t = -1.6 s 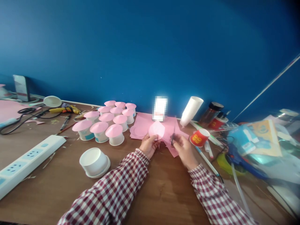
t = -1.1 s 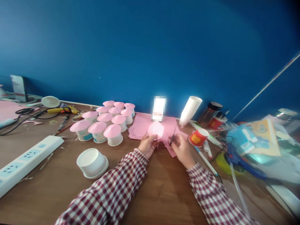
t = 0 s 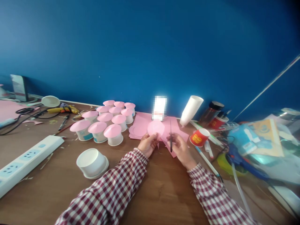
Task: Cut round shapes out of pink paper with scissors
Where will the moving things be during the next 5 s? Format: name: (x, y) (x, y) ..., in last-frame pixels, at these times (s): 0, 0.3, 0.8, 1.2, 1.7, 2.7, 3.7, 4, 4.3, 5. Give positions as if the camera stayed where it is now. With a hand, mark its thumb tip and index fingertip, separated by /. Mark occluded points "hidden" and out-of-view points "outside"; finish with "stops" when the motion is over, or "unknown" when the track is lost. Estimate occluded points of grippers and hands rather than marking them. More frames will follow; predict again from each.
right hand: (169, 142)/(169, 135) (164, 145)/(164, 139) (164, 145)/(163, 141) stops

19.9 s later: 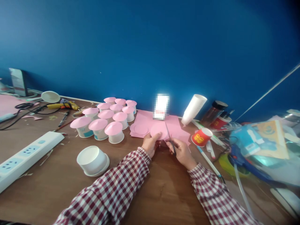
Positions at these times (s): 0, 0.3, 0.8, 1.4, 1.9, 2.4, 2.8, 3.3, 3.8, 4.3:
pink paper circle: (158, 131) (158, 130) (159, 130) (159, 130) (158, 128) (165, 133) (162, 131) (156, 128) stops
black-handled scissors: (171, 140) (174, 138) (172, 139) (175, 138) (176, 137) (169, 146) (167, 144) (175, 136) (176, 136) (178, 137)
pink paper offcut sheet: (173, 136) (173, 136) (173, 136) (173, 136) (173, 136) (173, 136) (173, 136) (173, 136) (172, 138) (183, 134)
left hand: (163, 132)/(161, 133) (162, 132)/(160, 131) (163, 133)/(159, 135) (163, 132)/(158, 135) (160, 131)/(159, 132) (165, 136)/(166, 140) (162, 133)/(163, 136) (158, 131)/(157, 130) stops
right hand: (167, 143)/(166, 142) (170, 141)/(169, 138) (168, 143)/(168, 138) (171, 139)/(175, 142) (173, 138)/(174, 141) (165, 149)/(168, 147) (166, 150)/(167, 144) (171, 142)/(174, 132) (175, 138)/(172, 135) (173, 140)/(175, 134)

